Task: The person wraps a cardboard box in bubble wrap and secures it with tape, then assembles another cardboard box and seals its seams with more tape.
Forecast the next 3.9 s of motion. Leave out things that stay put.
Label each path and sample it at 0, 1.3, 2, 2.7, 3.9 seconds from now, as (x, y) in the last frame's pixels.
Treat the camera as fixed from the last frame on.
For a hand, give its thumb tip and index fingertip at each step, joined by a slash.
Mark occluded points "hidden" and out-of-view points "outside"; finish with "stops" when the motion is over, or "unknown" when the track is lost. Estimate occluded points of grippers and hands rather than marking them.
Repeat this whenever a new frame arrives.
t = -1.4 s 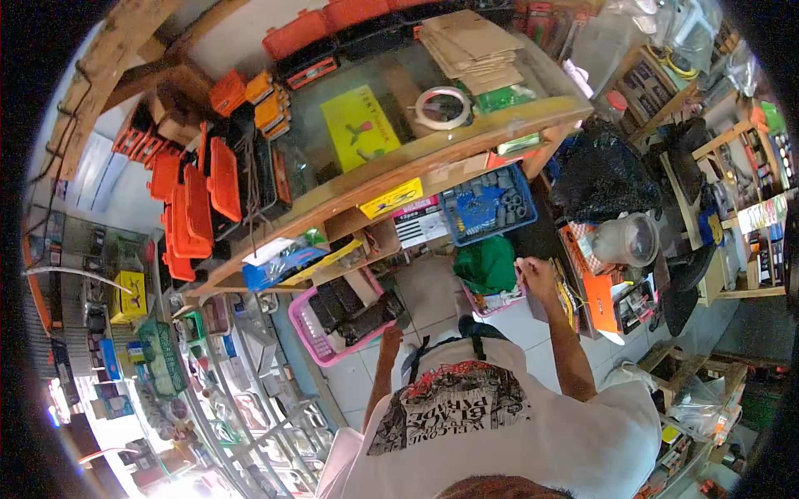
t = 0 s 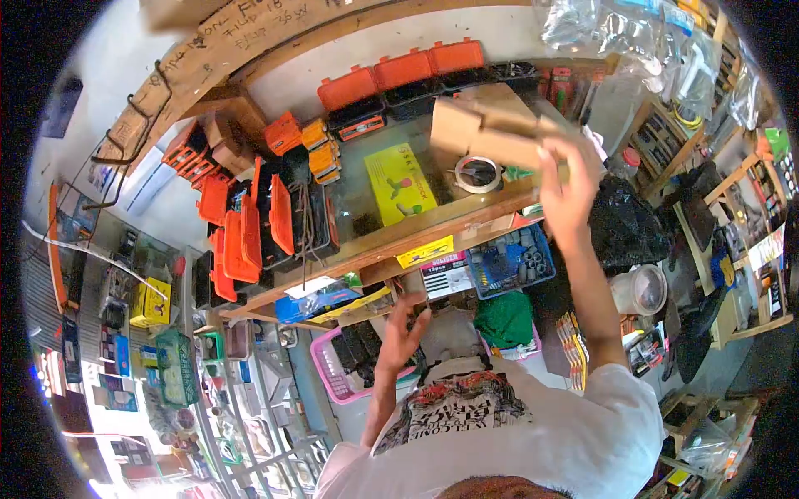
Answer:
small brown cardboard box: (493, 133) (441, 321) (448, 364) (452, 369) (457, 371)
left hand: (426, 318)/(419, 298) (415, 331)/(391, 298) (437, 362)/(435, 355) (445, 369)/(442, 364) (446, 379)/(441, 374)
right hand: (542, 151)/(549, 146) (468, 315)/(470, 307) (458, 362)/(454, 350) (457, 364)/(456, 356) (475, 364)/(475, 359)

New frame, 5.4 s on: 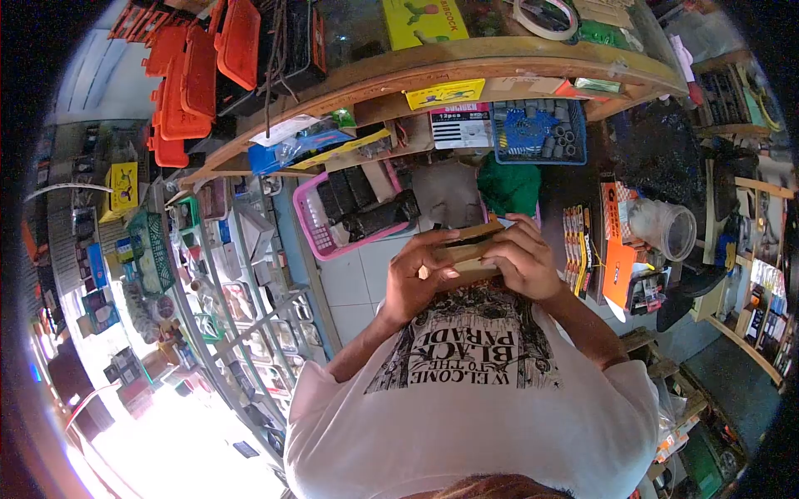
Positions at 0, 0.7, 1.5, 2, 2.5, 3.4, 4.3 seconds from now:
small brown cardboard box: (468, 253) (475, 256) (473, 282) (473, 281) (468, 278) (471, 261) (458, 240)
left hand: (458, 275)/(444, 267) (460, 279)/(447, 267) (461, 273)/(464, 258) (463, 265)/(462, 259) (451, 259)/(449, 254) (461, 283)/(450, 235) (433, 262)/(418, 224)
right hand: (488, 261)/(490, 255) (521, 220)/(522, 206) (490, 264)/(489, 258) (480, 261)/(482, 256) (490, 259)/(499, 255) (506, 271)/(496, 230) (496, 246)/(495, 203)

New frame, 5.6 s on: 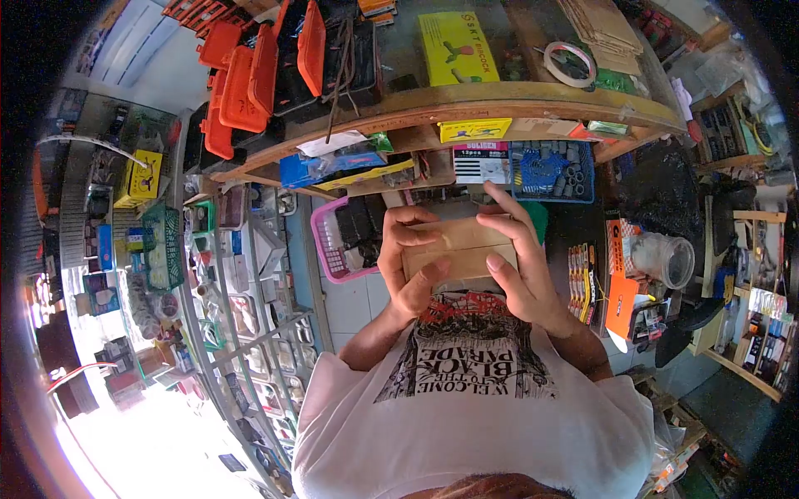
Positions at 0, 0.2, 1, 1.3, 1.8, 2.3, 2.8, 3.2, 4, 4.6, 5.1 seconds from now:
small brown cardboard box: (458, 249) (448, 241) (429, 269) (432, 278) (442, 265) (460, 126) (469, 38) (468, 45) stops
roll of clear tape: (569, 64) (569, 64) (569, 64) (569, 64) (569, 64) (569, 64) (570, 63) (582, 72) (510, 212) (500, 267) (469, 191)
left hand: (442, 266)/(433, 235) (418, 248)/(417, 218) (389, 251)/(404, 235) (395, 260)/(413, 245) (406, 249)/(427, 234) (407, 119)/(421, 101) (433, 19)/(435, 12) (507, 93)/(501, 60) (505, 195)/(502, 187) (503, 298)/(502, 226) (484, 227)/(453, 122)
right hand: (487, 259)/(482, 213) (480, 276)/(477, 221) (455, 309)/(437, 267) (466, 324)/(448, 297) (480, 306)/(467, 281) (527, 177)/(538, 130) (573, 86)/(577, 74) (587, 101)/(593, 88) (508, 252)/(521, 244) (604, 97)/(606, 87) (585, 75)/(579, 52)

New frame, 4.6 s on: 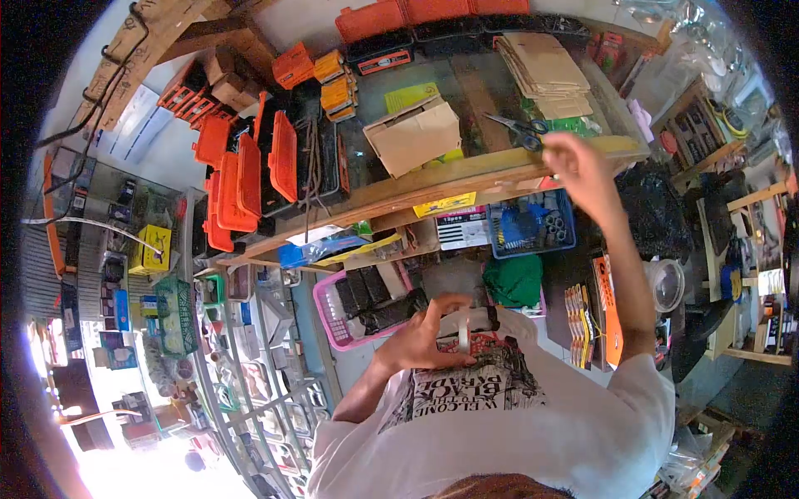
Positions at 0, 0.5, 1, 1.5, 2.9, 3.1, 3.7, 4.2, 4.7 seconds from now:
roll of clear tape: (463, 334) (423, 275) (400, 261) (429, 270) (423, 321) (412, 330) (417, 279) (396, 274) (399, 296)
black-handled scissors: (519, 128) (512, 127) (532, 149) (499, 224) (528, 120) stops
left hand: (469, 361)/(461, 299) (436, 306)/(402, 218) (414, 299)/(377, 193) (443, 309)/(419, 201) (454, 354)/(318, 312) (450, 352)/(281, 356) (423, 410)/(332, 302) (425, 409)/(335, 310) (415, 422)/(348, 348)
right hand: (544, 158)/(547, 145) (532, 134)/(523, 111) (554, 179)/(535, 144) (536, 245)/(514, 222) (551, 128)/(548, 116) (542, 126)/(541, 113) (447, 331)/(429, 286) (442, 308)/(446, 294) (433, 325)/(453, 322)

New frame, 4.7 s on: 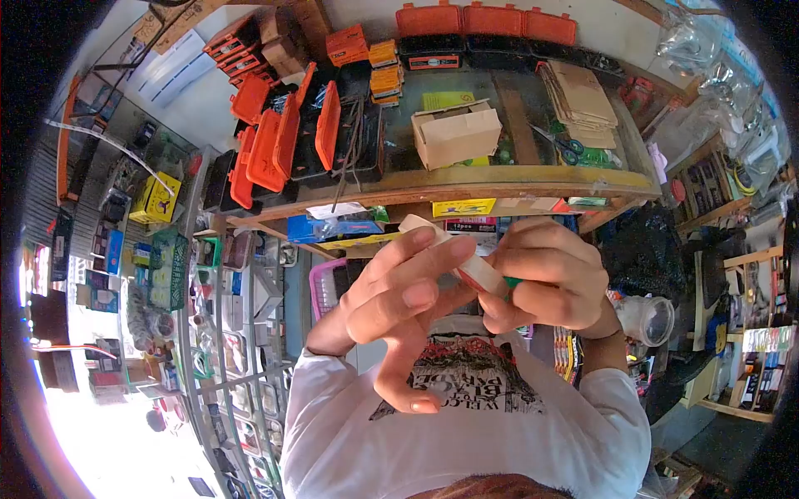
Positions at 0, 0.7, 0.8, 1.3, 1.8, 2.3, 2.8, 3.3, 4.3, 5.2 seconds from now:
roll of clear tape: (454, 257) (422, 282) (413, 288) (377, 313) (356, 313) (360, 279) (397, 233) (502, 189) (523, 180) (540, 156)
left hand: (440, 392)/(414, 289) (411, 406)/(389, 316) (403, 407)/(380, 319) (376, 392)/(334, 313) (406, 336)/(283, 338) (408, 306)/(314, 222) (447, 272)/(317, 214) (499, 264)/(415, 168) (481, 196)/(447, 175) (498, 178)/(482, 167)
right hand: (478, 292)/(505, 286) (437, 324)/(458, 320) (431, 337)/(449, 330) (417, 354)/(403, 334) (387, 295)/(389, 288) (405, 277)/(395, 269) (464, 325)/(462, 292) (530, 231)/(514, 217) (553, 214)/(535, 201) (553, 184)/(546, 174)

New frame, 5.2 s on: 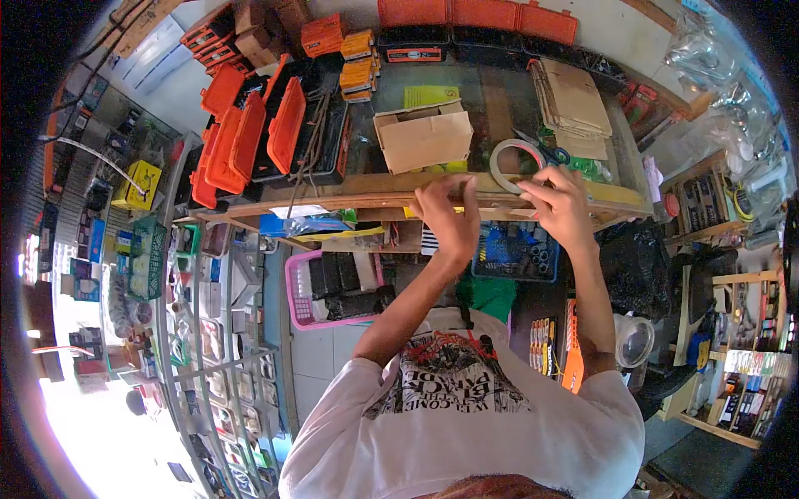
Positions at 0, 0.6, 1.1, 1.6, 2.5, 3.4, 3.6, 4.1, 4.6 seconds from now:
small brown cardboard box: (423, 137) (423, 137) (423, 137) (423, 137) (426, 133) (431, 157) stops
left hand: (468, 186)/(449, 175) (470, 209)/(449, 183) (437, 229)/(455, 199) (438, 232)/(454, 200) (431, 150)/(445, 114) (427, 189)/(450, 157) (423, 185)/(442, 158) stops
right hand: (529, 197)/(522, 186) (530, 188)/(518, 174) (518, 202)/(516, 171) (473, 208)/(483, 176) (477, 131)/(491, 107) (487, 160)/(495, 131) (486, 162)/(493, 131) (479, 158)/(488, 124) (461, 156)/(483, 119)

